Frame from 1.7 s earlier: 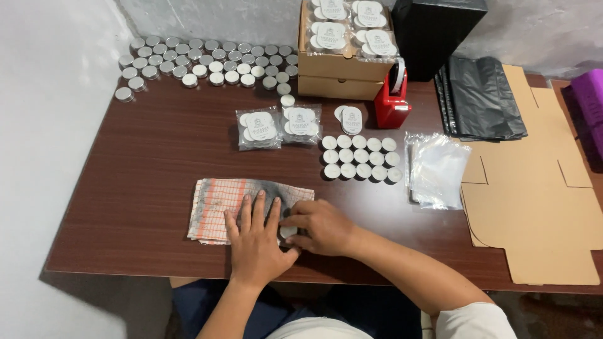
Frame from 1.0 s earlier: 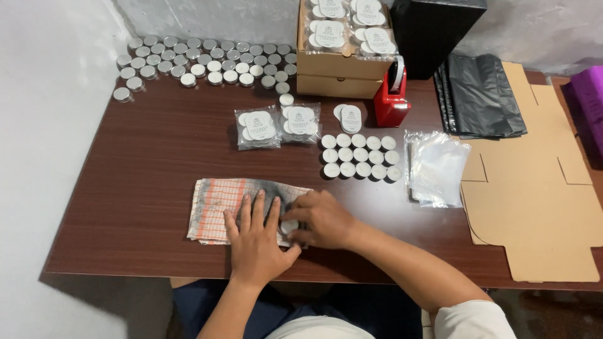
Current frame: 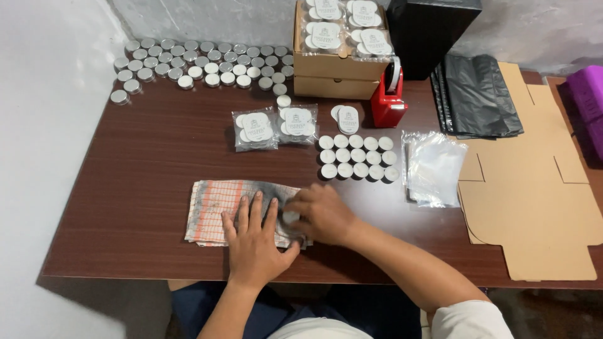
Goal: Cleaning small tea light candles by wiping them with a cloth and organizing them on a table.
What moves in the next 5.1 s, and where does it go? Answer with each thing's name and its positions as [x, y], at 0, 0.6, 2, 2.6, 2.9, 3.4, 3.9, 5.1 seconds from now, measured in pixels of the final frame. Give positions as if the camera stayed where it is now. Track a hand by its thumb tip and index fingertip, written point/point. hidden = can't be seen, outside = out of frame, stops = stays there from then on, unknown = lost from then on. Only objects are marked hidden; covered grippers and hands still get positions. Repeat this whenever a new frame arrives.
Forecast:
tea light candle in a metal cup: [291, 217] [286, 229] [303, 189] [297, 197] [293, 208] [292, 216] [296, 199] [290, 226]
right hand: [288, 228]/[284, 210] [285, 238]/[278, 221] [300, 198]/[302, 181] [294, 205]/[295, 189] [290, 218]/[288, 201] [290, 225]/[286, 209] [292, 207]/[291, 193] [291, 236]/[284, 220]

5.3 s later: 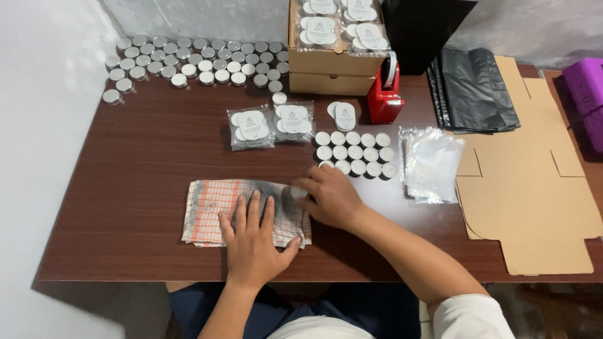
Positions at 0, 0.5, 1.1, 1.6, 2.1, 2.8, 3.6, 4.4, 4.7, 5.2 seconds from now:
tea light candle in a metal cup: [299, 192] [289, 213] [290, 220] [302, 193] [296, 206] [305, 183] [295, 209] [294, 204] [291, 214] [287, 229]
right hand: [296, 199]/[294, 182] [287, 224]/[283, 206] [289, 230]/[282, 214] [302, 200]/[297, 186] [298, 213]/[289, 200] [311, 183]/[301, 172] [296, 218]/[286, 203] [291, 214]/[287, 198] [290, 225]/[284, 208] [289, 241]/[278, 226]

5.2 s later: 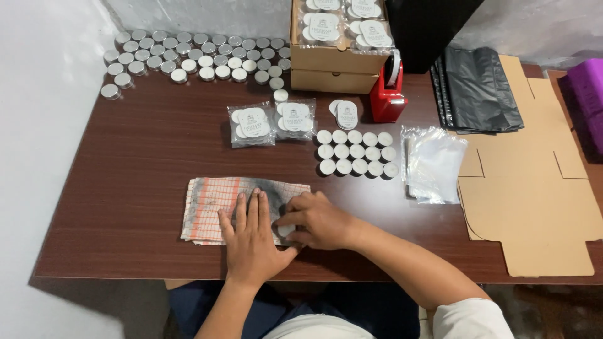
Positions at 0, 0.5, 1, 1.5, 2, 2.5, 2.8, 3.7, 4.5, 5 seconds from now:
tea light candle in a metal cup: [286, 229] [297, 196] [291, 228] [304, 195] [301, 215] [308, 201] [309, 198] [310, 200] [291, 223] [304, 190]
right hand: [289, 240]/[277, 226] [298, 205]/[292, 191] [294, 240]/[283, 226] [304, 204]/[296, 190] [303, 226]/[292, 211] [307, 210]/[301, 194] [308, 206]/[300, 193] [308, 209]/[302, 193] [292, 233]/[282, 216] [303, 199]/[300, 183]

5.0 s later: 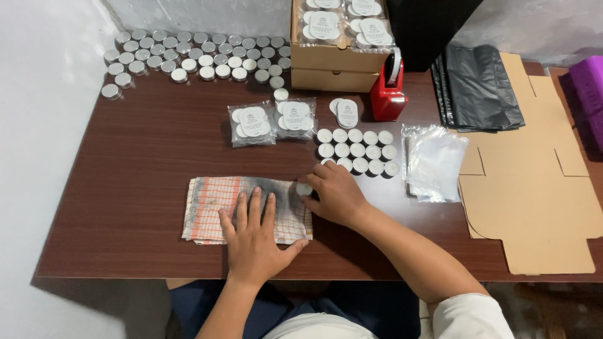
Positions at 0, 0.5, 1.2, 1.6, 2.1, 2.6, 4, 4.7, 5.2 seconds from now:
tea light candle in a metal cup: [304, 188] [293, 218] [298, 197] [301, 187] [288, 221] [297, 183] [291, 211] [288, 223] [300, 190]
right hand: [303, 197]/[300, 181] [292, 229]/[288, 213] [299, 203]/[297, 191] [299, 194]/[299, 179] [287, 232]/[281, 215] [294, 192]/[295, 174] [290, 222]/[286, 204] [289, 235]/[282, 218] [297, 199]/[298, 182]

